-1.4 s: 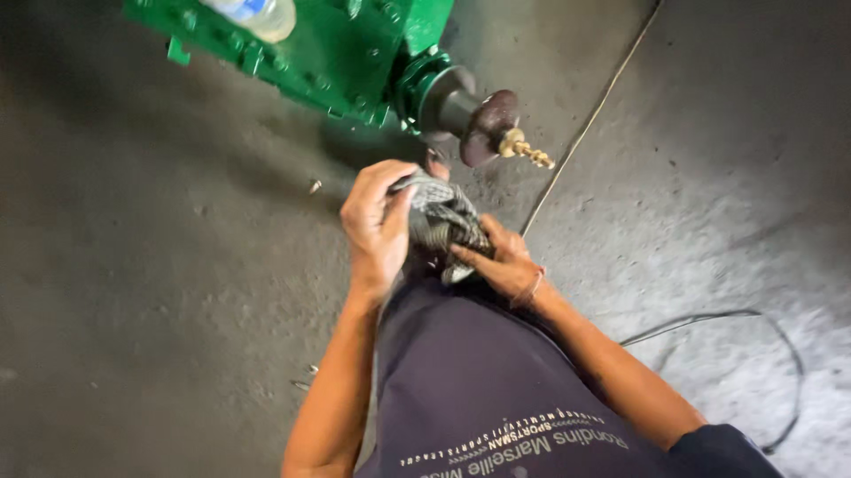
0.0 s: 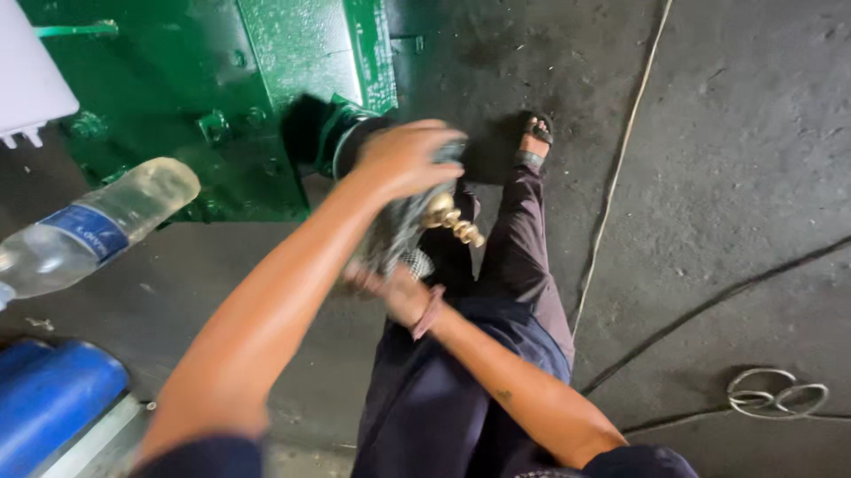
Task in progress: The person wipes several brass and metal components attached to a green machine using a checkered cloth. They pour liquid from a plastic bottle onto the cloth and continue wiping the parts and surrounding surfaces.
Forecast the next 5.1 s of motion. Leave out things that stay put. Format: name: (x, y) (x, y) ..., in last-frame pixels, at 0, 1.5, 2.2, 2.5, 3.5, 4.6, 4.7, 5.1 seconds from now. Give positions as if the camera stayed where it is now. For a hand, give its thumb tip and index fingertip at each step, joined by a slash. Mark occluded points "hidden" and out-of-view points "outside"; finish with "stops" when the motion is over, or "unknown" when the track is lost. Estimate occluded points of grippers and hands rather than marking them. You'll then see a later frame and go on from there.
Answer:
checkered cloth: (399, 232) (430, 242) (398, 218) (409, 264) (488, 220) (408, 242) (431, 243) (418, 258)
left hand: (460, 177)/(464, 135) (411, 138)/(397, 100) (439, 197)/(462, 155) (396, 158)/(379, 125) (390, 183)/(413, 172) (365, 143)/(351, 143) (382, 172)/(382, 159) (420, 181)/(438, 149)
right hand: (362, 265)/(361, 258) (434, 257)/(447, 237) (382, 238)/(364, 226) (415, 277)/(404, 266) (508, 228)/(515, 199) (413, 261)/(425, 250) (419, 269)/(433, 260) (380, 282)/(383, 275)

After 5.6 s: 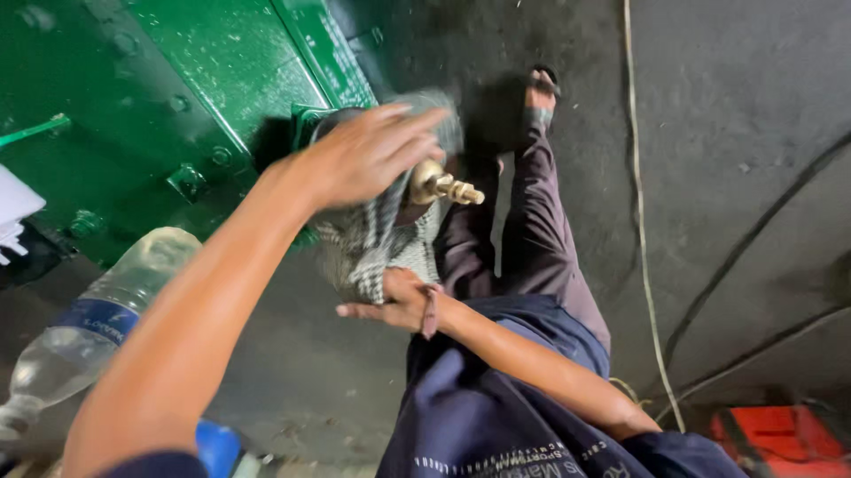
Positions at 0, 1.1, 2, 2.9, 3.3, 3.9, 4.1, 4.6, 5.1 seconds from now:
checkered cloth: (379, 239) (398, 263) (487, 247) (505, 281) (444, 249) (397, 263) (390, 255) (345, 237) (361, 239)
left hand: (439, 154)/(453, 112) (419, 139)/(404, 133) (375, 191)/(372, 181) (392, 218)/(376, 197) (407, 134)/(384, 90) (410, 140)/(395, 81) (429, 163)/(415, 146) (428, 155)/(405, 142) (424, 197)/(405, 168)
right hand: (345, 312)/(353, 290) (365, 319)/(357, 310) (523, 321)/(492, 294) (535, 318)/(523, 309) (460, 304)/(445, 282) (377, 323)/(380, 312) (355, 315)/(363, 309) (305, 310)/(330, 298) (333, 290)/(330, 274)

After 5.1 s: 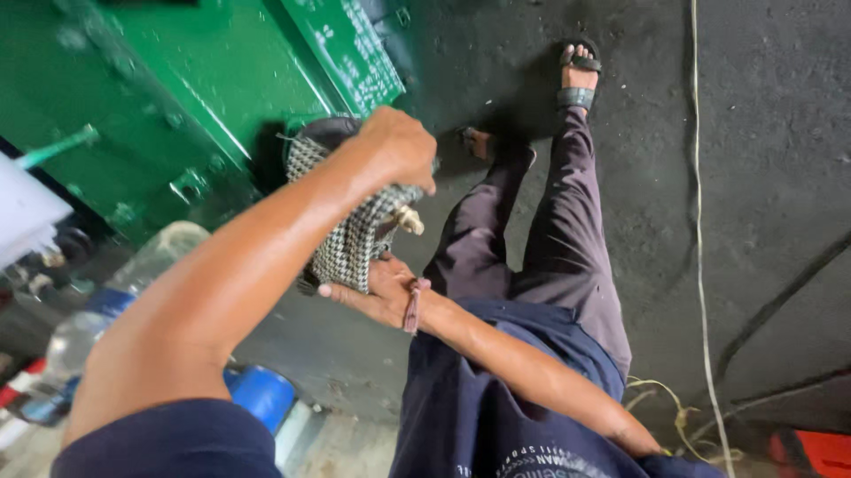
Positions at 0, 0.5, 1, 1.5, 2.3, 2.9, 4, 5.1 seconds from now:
checkered cloth: (359, 239) (422, 261) (543, 147) (591, 197) (394, 185) (390, 146) (426, 126) (365, 144)
left hand: (427, 197)/(411, 165) (330, 197)/(335, 194) (441, 127)/(447, 80) (473, 229)/(485, 180) (364, 157)/(385, 134) (421, 227)/(404, 198) (426, 155)/(430, 95) (399, 176)/(382, 129)
right hand: (323, 291)/(329, 272) (421, 311)/(418, 294) (621, 246)/(614, 233) (638, 284)/(634, 272) (467, 273)/(470, 243) (442, 116)/(478, 97) (429, 150)/(461, 123) (458, 153)/(483, 131)

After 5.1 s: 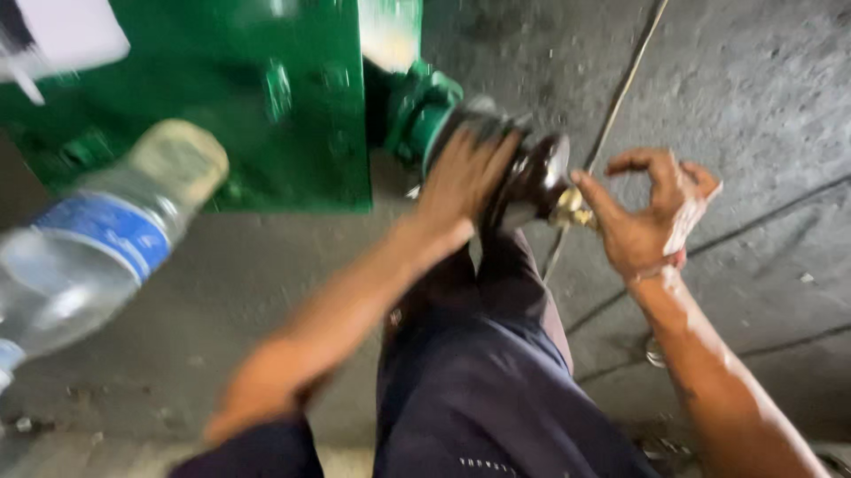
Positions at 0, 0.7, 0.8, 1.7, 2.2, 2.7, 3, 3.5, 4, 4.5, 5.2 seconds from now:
checkered cloth: (485, 135) (490, 108) (505, 129) (448, 206) (506, 112) (505, 117) (515, 165) (532, 147) (467, 215) (473, 132) (453, 173)
left hand: (500, 179)/(528, 134) (500, 203)/(553, 144) (516, 197)/(535, 140) (486, 166)/(532, 124) (516, 198)/(556, 145) (508, 215)/(542, 142) (481, 226)/(498, 179) (539, 172)/(562, 129) (468, 239)/(471, 218) (492, 177)/(515, 147) (428, 203)/(363, 142)
right hand: (579, 184)/(617, 177) (574, 181)/(608, 173) (572, 186)/(606, 173) (575, 199)/(601, 194) (577, 197)/(605, 184) (575, 193)/(596, 185) (576, 201)/(595, 201) (579, 176)/(596, 172) (600, 160)/(613, 159) (623, 154)/(639, 159) (538, 268)/(490, 178)

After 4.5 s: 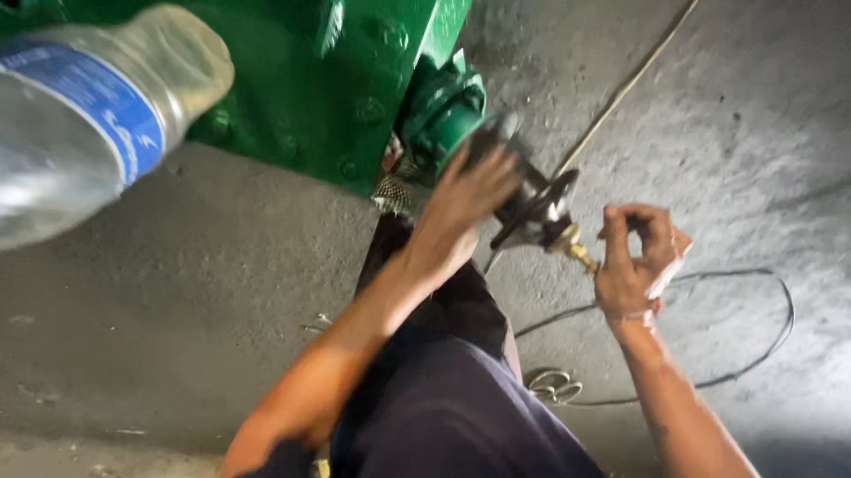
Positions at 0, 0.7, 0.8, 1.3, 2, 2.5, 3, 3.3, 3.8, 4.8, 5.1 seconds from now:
checkered cloth: (485, 146) (502, 177) (471, 191) (538, 169) (532, 144) (536, 143) (563, 169) (560, 180) (556, 182) (518, 148) (533, 147)
left hand: (490, 194)/(522, 173) (462, 200)/(415, 117) (396, 212)/(295, 115) (463, 204)/(458, 199) (496, 196)/(492, 207) (502, 209)/(495, 217) (511, 230)/(505, 237) (506, 230)/(501, 228) (503, 249)/(497, 249) (462, 207)/(458, 217) (493, 224)/(487, 232)
right hand: (608, 207)/(617, 216) (520, 290)/(492, 194) (535, 286)/(523, 199) (586, 65)/(595, 24) (599, 86)/(591, 76) (606, 104)/(613, 103) (620, 103)/(619, 96) (628, 114)/(619, 96) (620, 137)/(630, 113) (581, 89)/(594, 76) (605, 99)/(601, 93)

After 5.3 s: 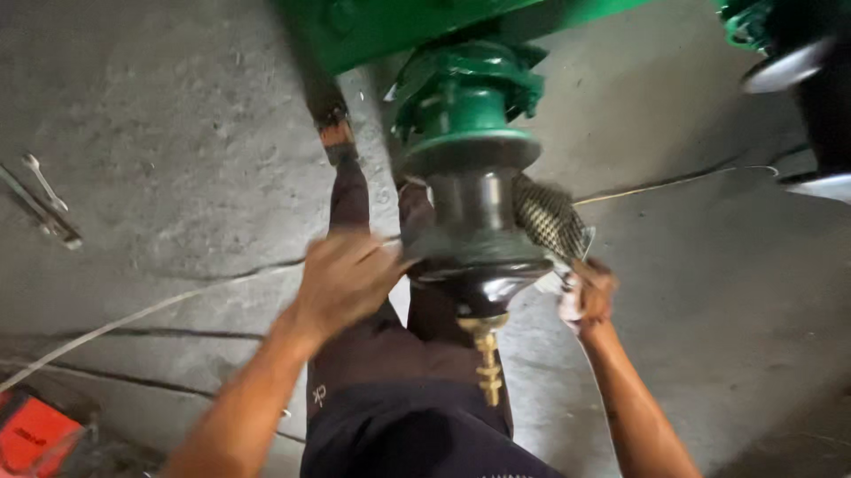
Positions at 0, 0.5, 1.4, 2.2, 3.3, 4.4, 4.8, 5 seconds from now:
checkered cloth: (499, 239) (480, 199) (467, 176) (412, 175) (429, 127) (464, 160) (462, 174) (456, 170)
left hand: (385, 281)/(373, 278) (370, 224)/(369, 221) (420, 187)/(459, 141) unknown
right hand: (552, 254)/(545, 247) (579, 197)/(579, 190) (489, 254)/(496, 273) (194, 409)/(208, 276) (497, 405)/(494, 383) (539, 284)/(521, 269) (547, 286)/(525, 266) (545, 279)/(528, 259)

